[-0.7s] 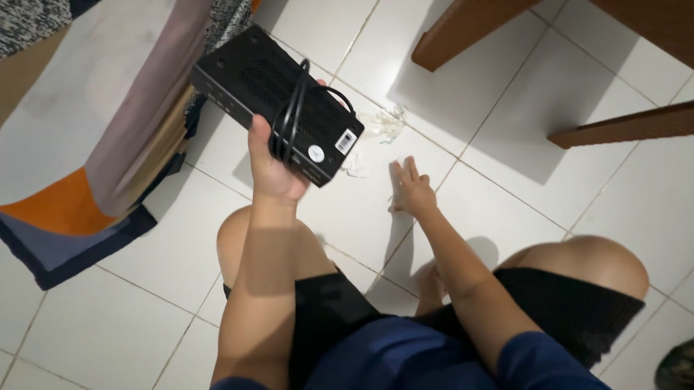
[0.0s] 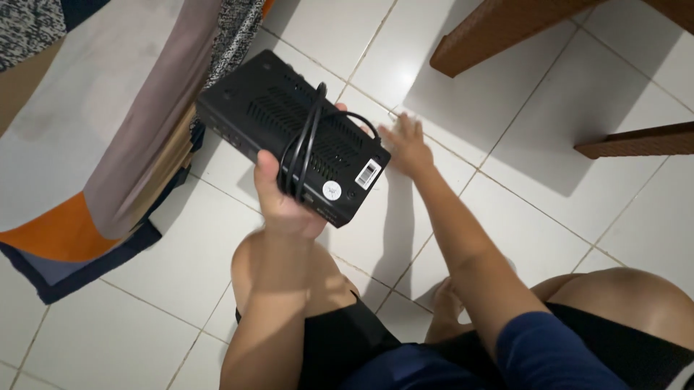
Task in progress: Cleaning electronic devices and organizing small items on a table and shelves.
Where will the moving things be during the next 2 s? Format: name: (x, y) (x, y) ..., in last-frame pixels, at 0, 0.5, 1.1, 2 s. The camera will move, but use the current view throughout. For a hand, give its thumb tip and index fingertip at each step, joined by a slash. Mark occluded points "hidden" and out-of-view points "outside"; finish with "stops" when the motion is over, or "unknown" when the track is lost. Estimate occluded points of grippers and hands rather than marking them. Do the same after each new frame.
black set-top box with wrapped cord: (293, 138) (289, 133) (283, 138) (331, 136)
left hand: (258, 158)/(313, 106) (255, 145)/(308, 101) (246, 159)/(306, 106) (309, 154)/(354, 105)
right hand: (387, 152)/(383, 124) (422, 154)/(416, 148) (353, 210)/(353, 186) (390, 194)/(387, 179)

